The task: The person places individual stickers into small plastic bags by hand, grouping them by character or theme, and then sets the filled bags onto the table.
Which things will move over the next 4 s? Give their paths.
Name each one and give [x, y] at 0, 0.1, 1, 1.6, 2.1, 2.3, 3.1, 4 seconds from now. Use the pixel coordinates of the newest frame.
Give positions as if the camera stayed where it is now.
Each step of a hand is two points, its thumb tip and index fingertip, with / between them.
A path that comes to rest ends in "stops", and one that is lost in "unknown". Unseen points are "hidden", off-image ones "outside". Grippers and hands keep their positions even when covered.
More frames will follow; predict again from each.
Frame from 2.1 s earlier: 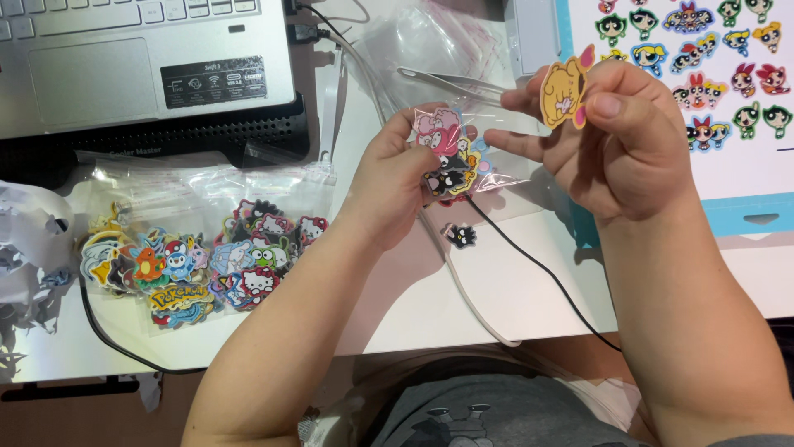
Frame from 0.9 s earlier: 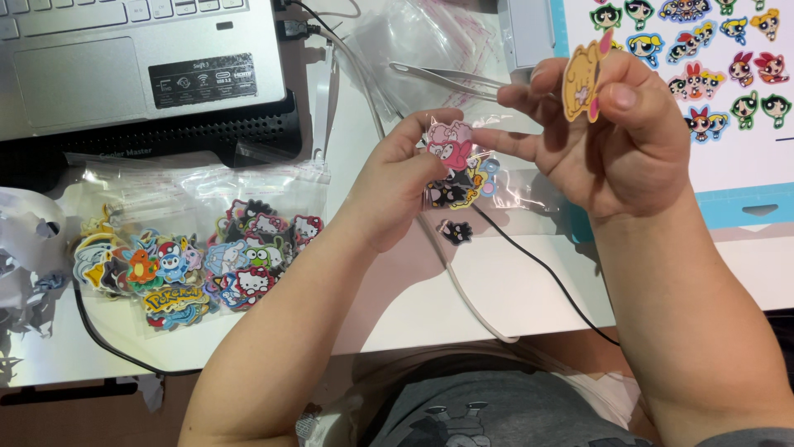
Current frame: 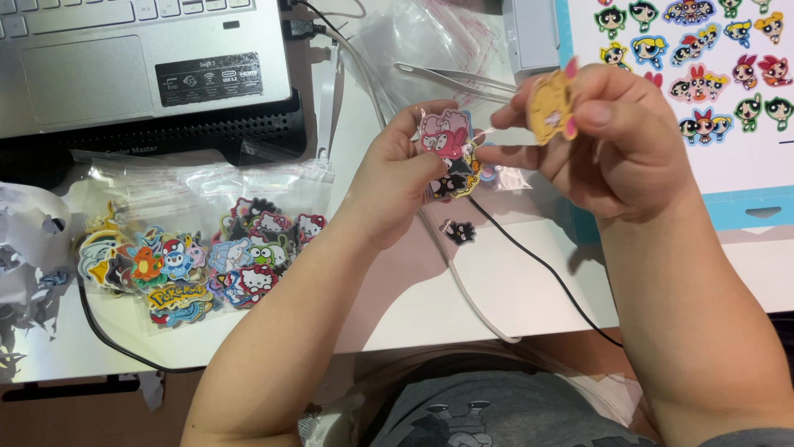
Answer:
clear bag with pink and black Sanrio stickers: [459, 154] [456, 154] [469, 140] [472, 139] [472, 141] [472, 142] [435, 112] [449, 121]
yellow character sticker with pink tips: [551, 106] [536, 113] [496, 127] [480, 112] [480, 114] [478, 113] [442, 97] [453, 104]
pink bunny sticker: hidden hidden hidden hidden hidden hidden [477, 173] [529, 96]
left hand: [441, 167]/[457, 107] [440, 164]/[455, 106] [440, 145]/[440, 109] [441, 154]/[446, 106] [444, 157]/[454, 105] [445, 155]/[452, 108] [424, 143]/[424, 96] [433, 148]/[425, 85]
right hand: [584, 113]/[565, 114] [568, 120]/[560, 125] [528, 128]/[527, 125] [506, 112]/[512, 114] [506, 111]/[514, 113] [505, 110]/[510, 107] [518, 104]/[515, 93] [547, 98]/[555, 86]

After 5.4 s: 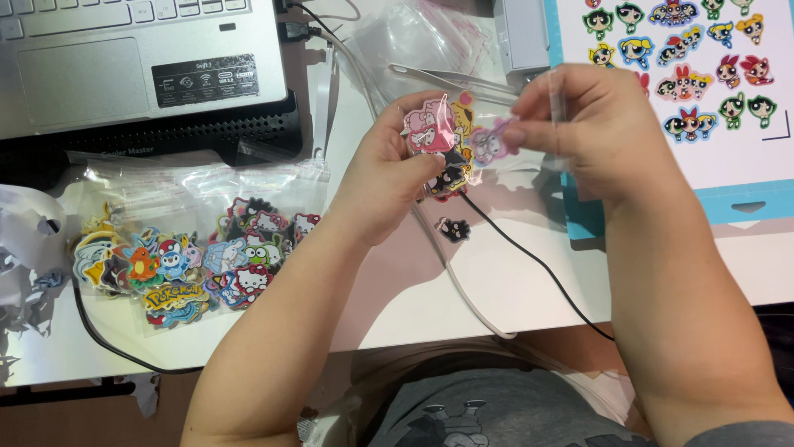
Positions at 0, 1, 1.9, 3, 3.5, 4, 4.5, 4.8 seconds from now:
clear bag with pink and black Sanrio stickers: [462, 139] [464, 141] [468, 143] [431, 116] [455, 136] [471, 143] stops
yellow character sticker with pink tips: [460, 119] [472, 122] [477, 125] [426, 95] [456, 118] hidden hidden hidden
pink bunny sticker: [493, 142] [493, 160] [485, 169] [449, 132] [470, 154] [492, 162] stops
red-edged white dog sticker: hidden hidden hidden [475, 146] [497, 126] [492, 103] [485, 106] [479, 109]
left hand: [440, 165]/[442, 95] [445, 142]/[444, 87] [446, 144]/[448, 89] [406, 118]/[394, 78] [435, 137]/[432, 99] [456, 146]/[457, 105] [454, 147]/[459, 109] [457, 146]/[459, 115]
right hand: [506, 135]/[524, 108] [506, 153]/[512, 141] [502, 162]/[494, 151] [476, 150]/[470, 151] [512, 129]/[512, 113] [508, 100]/[524, 113] [497, 113]/[509, 107] [497, 118]/[509, 99]

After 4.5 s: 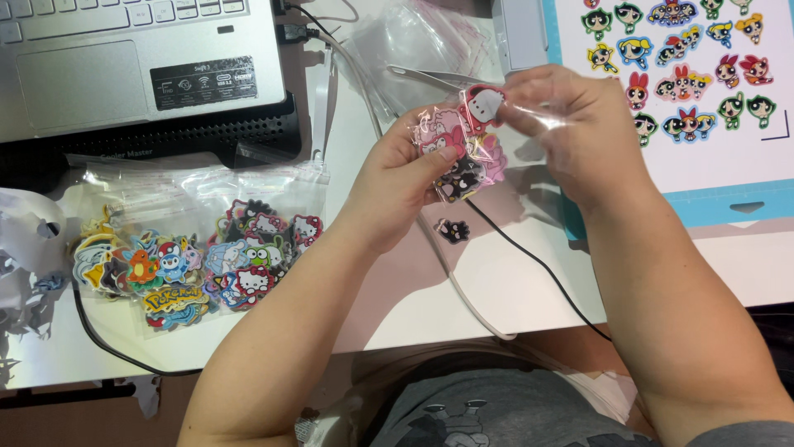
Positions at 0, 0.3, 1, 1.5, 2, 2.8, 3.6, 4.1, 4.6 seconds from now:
clear bag with pink and black Sanrio stickers: [469, 142] [467, 145] [386, 93] [403, 102] [409, 98] [413, 106] [450, 124] [458, 129] [460, 128]
pink bunny sticker: [491, 159] [492, 165] [411, 103] [431, 116] [433, 118] [434, 126] [462, 147] [468, 152] [469, 151]
red-edged white dog sticker: [484, 107] [478, 110] [366, 61] [391, 70] [403, 63] [416, 72] [452, 94] [459, 100] [458, 99]
black cat sticker: [420, 187] [420, 187] [420, 187] [424, 185] [455, 159] [528, 97] [505, 121] [496, 124] [493, 124]
left hand: [454, 148]/[458, 110] [456, 148]/[458, 117] [374, 108]/[366, 81] [386, 117]/[377, 90] [393, 106]/[384, 86] [398, 110]/[389, 97] [429, 129]/[423, 106] [434, 134]/[425, 110] [434, 133]/[428, 105]
right hand: [497, 114]/[508, 108] [496, 119]/[508, 100] [480, 125]/[475, 113] [432, 205]/[430, 170] [438, 168]/[449, 165] [549, 97]/[566, 52] [524, 118]/[532, 84] [507, 122]/[517, 93] [499, 127]/[509, 98]

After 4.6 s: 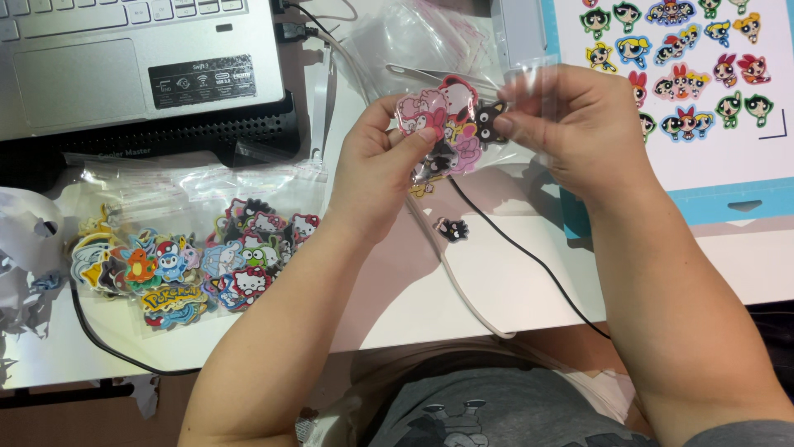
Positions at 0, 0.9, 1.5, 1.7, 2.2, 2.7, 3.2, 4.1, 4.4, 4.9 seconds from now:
clear bag with pink and black Sanrio stickers: [459, 127] [466, 132] [463, 131] [461, 134] [464, 136] [452, 126] [388, 84] [403, 86] [422, 94] [446, 111]
pink bunny sticker: [468, 149] [481, 155] [477, 149] [475, 152] [478, 157] [466, 147] [412, 98] [426, 103] [445, 116] [462, 134]
red-edged white dog sticker: [457, 97] [466, 101] [465, 101] [465, 103] [469, 108] [454, 98] [376, 52] [394, 55] [422, 64] [447, 81]
black cat sticker: [491, 122] [496, 115] [492, 116] [490, 126] [489, 131] [478, 121] [409, 64] [426, 70] [450, 85] [473, 109]
small black penguin sticker: [452, 228] [452, 228] [452, 228] [452, 228] [452, 228] [452, 228] [450, 222] [455, 214] [507, 120] [561, 53]
left hand: [433, 131]/[427, 104] [445, 140]/[445, 112] [439, 133]/[439, 114] [441, 135]/[441, 114] [446, 141]/[446, 118] [438, 131]/[437, 107] [359, 98]/[364, 82] [354, 95]/[373, 77] [394, 130]/[395, 83] [410, 129]/[419, 95]
right hand: [497, 125]/[507, 96] [505, 111]/[531, 109] [516, 113]/[519, 97] [507, 128]/[512, 115] [497, 128]/[503, 124] [495, 118]/[498, 111] [468, 233]/[467, 218] [461, 229]/[439, 208] [521, 136]/[504, 132] [559, 72]/[576, 51]

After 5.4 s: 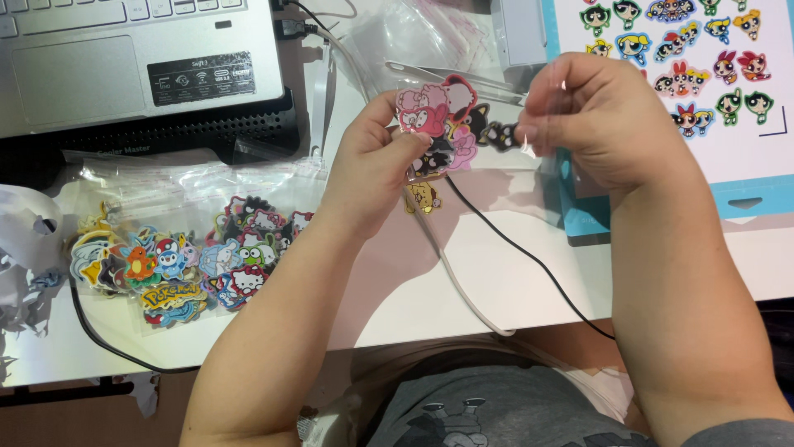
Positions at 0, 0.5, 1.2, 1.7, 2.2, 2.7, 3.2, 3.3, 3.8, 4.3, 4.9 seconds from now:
clear bag with pink and black Sanrio stickers: [454, 122] [460, 127] [407, 87] [407, 83] [423, 98] [459, 129] [466, 136] [466, 139] [471, 142] [472, 140] [446, 107]
red-edged white dog sticker: [458, 96] [462, 98] [396, 54] [389, 50] [419, 66] [463, 104] [469, 112] [471, 114] [475, 118] [475, 116] [440, 84]
black cat sticker: [478, 120] [481, 120] [426, 67] [421, 57] [448, 85] hidden hidden hidden hidden hidden hidden
small black penguin sticker: [501, 135] [476, 144] [432, 103] [435, 94] [450, 118] [472, 159] [481, 166] [483, 166] [484, 173] [485, 171] hidden
yellow Pompompurin dog sticker: [422, 197] [422, 197] [422, 197] [434, 195] [540, 71] [502, 117] [500, 116] [497, 114] [501, 119] hidden hidden
left hand: [426, 137]/[435, 100] [432, 139]/[440, 106] [388, 114]/[389, 84] [382, 106]/[376, 74] [403, 107]/[404, 79] [431, 136]/[433, 102] [439, 145]/[448, 111] [442, 144]/[450, 116] [443, 149]/[453, 117] [449, 142]/[457, 116] [429, 121]/[427, 90]
right hand: [518, 131]/[531, 109] [488, 142]/[524, 104] [503, 106]/[482, 111] [445, 200]/[442, 185] [546, 84]/[555, 45] [516, 117]/[522, 105] [509, 117]/[527, 110] [504, 116]/[523, 112] [501, 128]/[500, 76] [504, 128]/[503, 83] [483, 128]/[501, 51]

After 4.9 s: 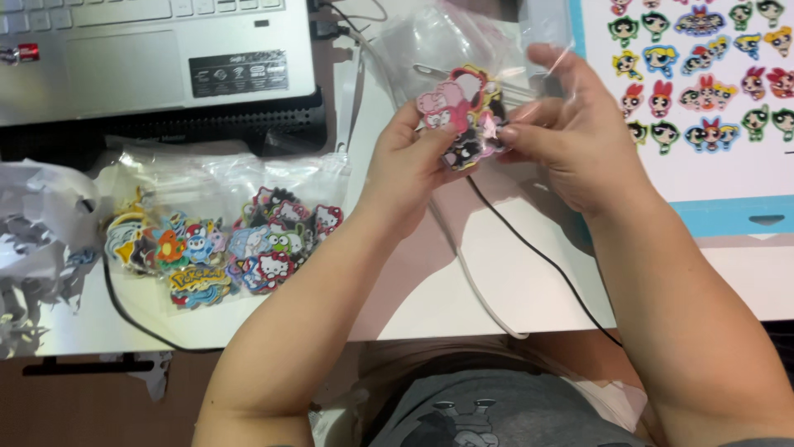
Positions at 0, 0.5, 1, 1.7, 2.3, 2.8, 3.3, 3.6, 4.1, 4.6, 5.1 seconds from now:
clear bag with pink and black Sanrio stickers: [471, 109] [485, 132] [487, 134] [489, 130] [506, 112] [487, 137] [491, 127] [451, 191] [416, 242] [404, 248] [398, 249]
red-edged white dog sticker: [466, 87] [465, 121] [464, 119] [464, 115] [480, 104] [461, 137] [467, 132] [425, 192] [396, 244] [391, 256] [386, 255]
left hand: [454, 122]/[453, 93] [471, 144]/[460, 111] [467, 143]/[460, 107] [469, 142]/[456, 105] [461, 128]/[453, 114] [482, 152]/[465, 110] [437, 114]/[388, 39] outside [262, 254]/[214, 228] [260, 261]/[216, 219] [241, 268]/[189, 244]
right hand: [508, 132]/[528, 58] [543, 111]/[550, 66] [553, 119]/[534, 124] [528, 132]/[523, 134] [534, 121]/[559, 34] [502, 146]/[511, 67] [507, 142]/[528, 55] [463, 188]/[529, 47] [427, 245]/[411, 214] [426, 256]/[417, 219] [419, 261]/[411, 219]

